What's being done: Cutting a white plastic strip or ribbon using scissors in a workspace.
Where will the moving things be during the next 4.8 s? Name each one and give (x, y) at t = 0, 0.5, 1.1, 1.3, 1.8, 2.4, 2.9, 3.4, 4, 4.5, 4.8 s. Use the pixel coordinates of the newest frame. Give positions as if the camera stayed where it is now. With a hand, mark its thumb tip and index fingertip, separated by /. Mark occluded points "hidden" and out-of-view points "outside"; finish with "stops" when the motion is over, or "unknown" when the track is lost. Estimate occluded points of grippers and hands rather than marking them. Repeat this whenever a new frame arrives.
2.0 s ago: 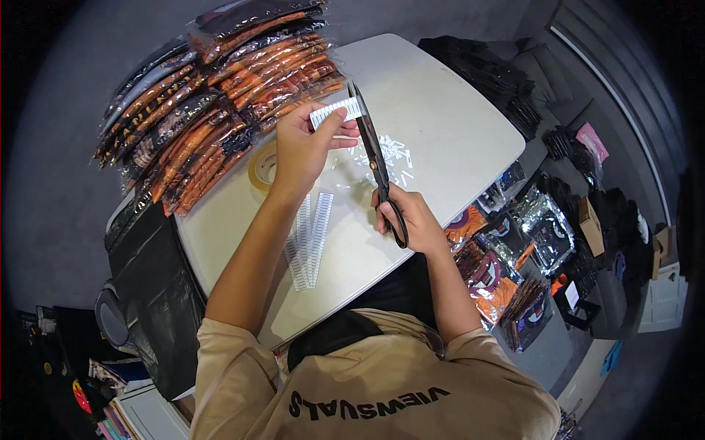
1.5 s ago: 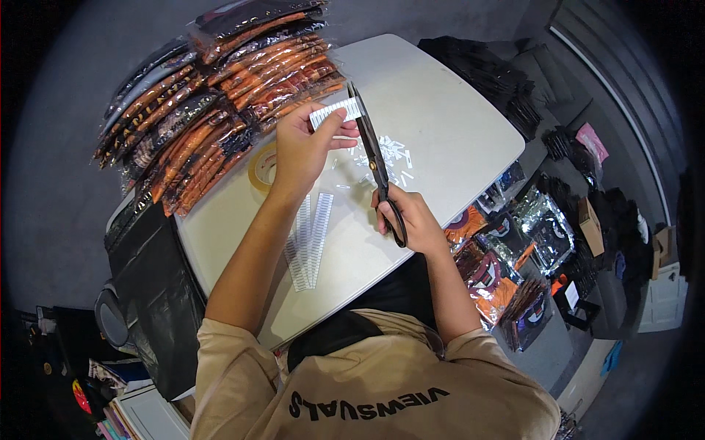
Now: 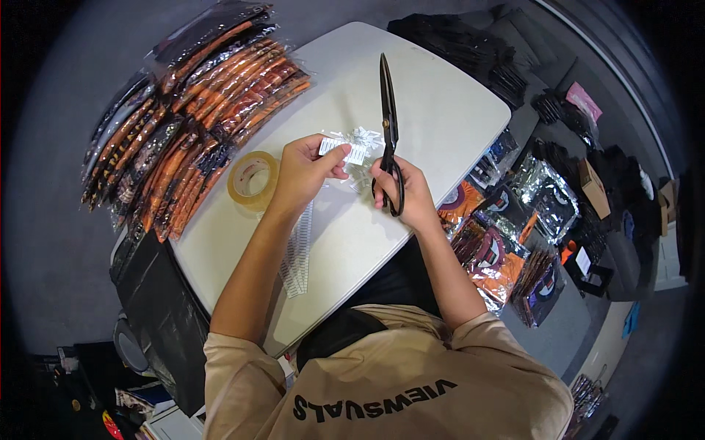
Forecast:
large black scissors: (389, 125) (394, 122) (392, 125) (370, 136) (351, 157) stops
short white printed label strip: (343, 150) (355, 159) (351, 159) (315, 128) (296, 112) (306, 113) stops
left hand: (347, 148)/(346, 151) (359, 154)/(357, 158) (354, 158)/(353, 161) (320, 131)/(321, 134) (299, 111)/(302, 111) (310, 115)/(314, 113) stops
right hand: (373, 171)/(372, 174) (377, 165)/(374, 171) (374, 170)/(372, 175) (370, 175)/(367, 183) (357, 197)/(362, 195) (357, 199)/(360, 197) stops

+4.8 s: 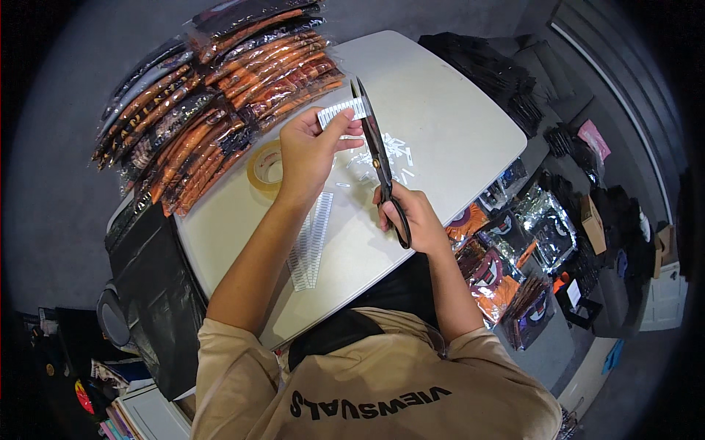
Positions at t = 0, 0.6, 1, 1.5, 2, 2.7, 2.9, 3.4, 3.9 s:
large black scissors: (378, 163) (377, 163) (377, 163) (379, 159) (400, 139) (419, 137) (401, 144) (379, 164) (377, 166)
short white printed label strip: (343, 110) (342, 111) (342, 110) (342, 111) (369, 143) (381, 161) (354, 127) (335, 104) (343, 109)
left hand: (348, 112)/(351, 111) (348, 112)/(351, 111) (348, 112)/(351, 111) (348, 112)/(350, 113) (375, 146)/(373, 149) (381, 160)/(379, 164) (355, 131)/(354, 135) (336, 105)/(338, 107) (344, 107)/(346, 112)
right hand: (378, 203)/(381, 204) (379, 201)/(381, 205) (379, 201)/(382, 205) (378, 199)/(382, 204) (388, 184)/(390, 185) (397, 177)/(395, 178) (391, 183)/(391, 188) (379, 203)/(381, 198) (379, 206)/(380, 202)

